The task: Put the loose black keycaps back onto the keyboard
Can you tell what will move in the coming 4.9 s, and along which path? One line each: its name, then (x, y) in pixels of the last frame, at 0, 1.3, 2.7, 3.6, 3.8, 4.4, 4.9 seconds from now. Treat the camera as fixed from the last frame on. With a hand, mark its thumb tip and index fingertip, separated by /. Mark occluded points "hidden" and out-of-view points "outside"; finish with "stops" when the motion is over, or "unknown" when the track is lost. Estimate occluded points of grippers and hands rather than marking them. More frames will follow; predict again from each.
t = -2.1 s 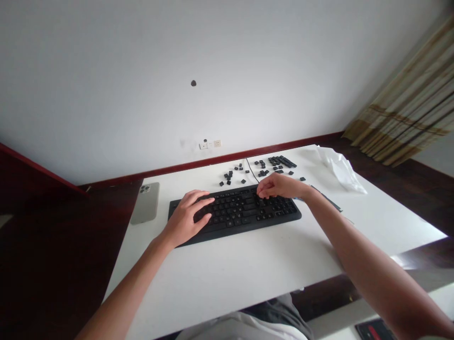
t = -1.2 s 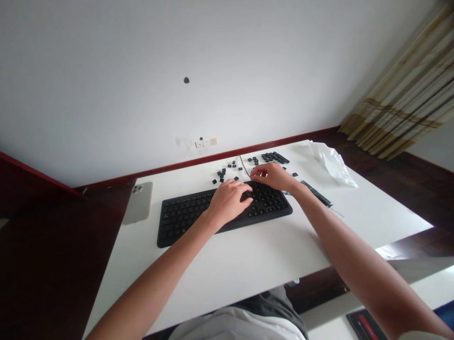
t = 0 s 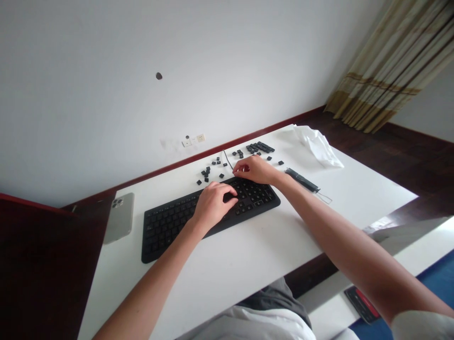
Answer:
black keycap: hidden hidden hidden hidden (233, 154) (234, 163) (233, 168)
left hand: (235, 199)/(237, 197) (233, 198)/(237, 192) (239, 201)/(241, 195) (239, 208)/(240, 198) (239, 207)/(240, 201) (238, 199)/(238, 197) (239, 200)/(241, 198)
right hand: (238, 174)/(235, 175) (239, 173)/(236, 176) (238, 173)/(236, 175) (235, 155)/(228, 152) (235, 156)/(229, 155) (235, 164)/(231, 161) (233, 169)/(229, 167)

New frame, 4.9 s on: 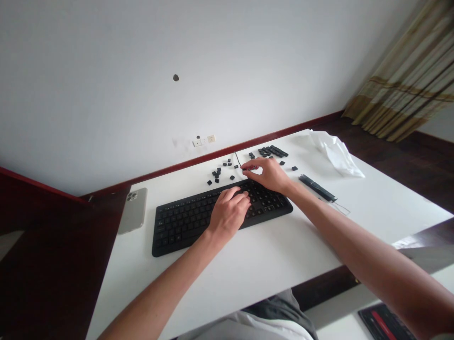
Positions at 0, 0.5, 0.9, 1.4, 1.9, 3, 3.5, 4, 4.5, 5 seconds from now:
black keycap: (245, 170) hidden hidden hidden hidden hidden (230, 187) (210, 193) (205, 193) (206, 193)
left hand: (250, 203)/(252, 201) (250, 203)/(251, 201) (249, 200)/(251, 195) (247, 202)/(250, 195) (246, 202)/(248, 193) (249, 200)/(252, 196) (228, 190)/(232, 188) (212, 196)/(210, 194) stops
right hand: (245, 172)/(241, 169) (242, 177)/(238, 175) (247, 169)/(244, 168) (249, 169)/(246, 168) (250, 169)/(246, 168) (252, 170)/(251, 169) (232, 189)/(230, 186) (246, 196)/(241, 197) (248, 202)/(246, 200) (250, 202)/(246, 193)

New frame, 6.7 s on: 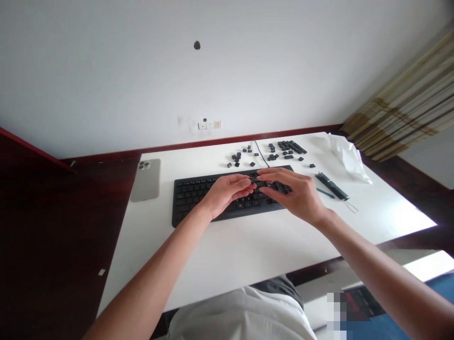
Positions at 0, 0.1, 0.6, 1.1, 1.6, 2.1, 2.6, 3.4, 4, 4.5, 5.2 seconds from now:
black keycap: (254, 181) (255, 184) (274, 174) (275, 175) (266, 177) (266, 180) hidden hidden hidden hidden hidden
black keycap: hidden hidden (271, 145) (271, 145) (271, 145) (271, 145) (271, 145) (268, 145) (270, 159) (273, 168) (271, 175)
left hand: (252, 181)/(253, 182) (254, 185)/(255, 184) (238, 177)/(241, 178) (234, 180)/(236, 176) (237, 183)/(237, 177) stops
right hand: (265, 187)/(257, 180) (260, 189)/(251, 181) (277, 175)/(274, 174) (278, 176)/(273, 175) (271, 177)/(266, 177) (272, 179)/(262, 181) (275, 182)/(263, 180) (267, 146)/(268, 145) (270, 159)/(269, 159) (275, 171)/(272, 168) (273, 178)/(270, 177)

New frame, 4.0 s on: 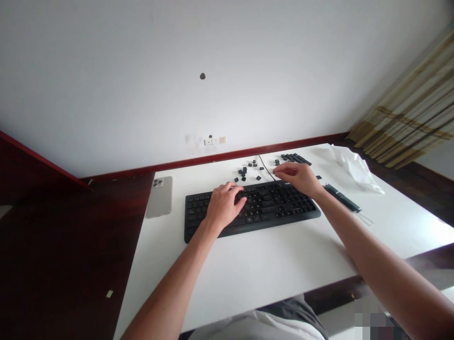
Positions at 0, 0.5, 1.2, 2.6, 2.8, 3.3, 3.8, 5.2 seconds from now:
black keycap: (275, 173) (279, 181) (278, 188) (277, 192) hidden hidden hidden hidden
black keycap: hidden (278, 160) (278, 160) (278, 160) (278, 160) (278, 159) (278, 158) (273, 199)
right hand: (275, 173)/(275, 172) (282, 184)/(278, 181) (280, 190)/(277, 190) (281, 195)/(276, 191) (287, 180)/(279, 179) (282, 159)/(275, 160) (278, 157)/(277, 159) (276, 201)/(273, 205)

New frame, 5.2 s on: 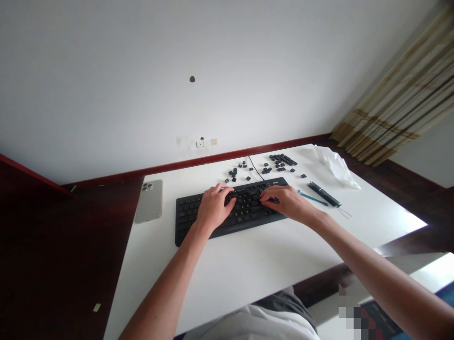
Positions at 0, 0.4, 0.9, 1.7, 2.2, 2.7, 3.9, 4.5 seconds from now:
black keycap: (261, 198) (274, 194) (270, 194) (270, 195) (270, 194) hidden hidden hidden
black keycap: (248, 178) (248, 178) (248, 178) (248, 178) (248, 178) (248, 178) (245, 174) (237, 185)
left hand: (234, 198)/(235, 192) (234, 198)/(235, 192) (234, 197)/(235, 192) (234, 198)/(235, 191) (234, 198)/(234, 191) (234, 198)/(235, 192) (236, 193)/(238, 184) (238, 189)/(236, 185)
right hand: (264, 201)/(262, 204) (277, 194)/(273, 194) (273, 194)/(269, 195) (274, 197)/(269, 198) (274, 195)/(270, 195) (275, 198)/(271, 197) (245, 171)/(246, 173) (240, 186)/(238, 184)

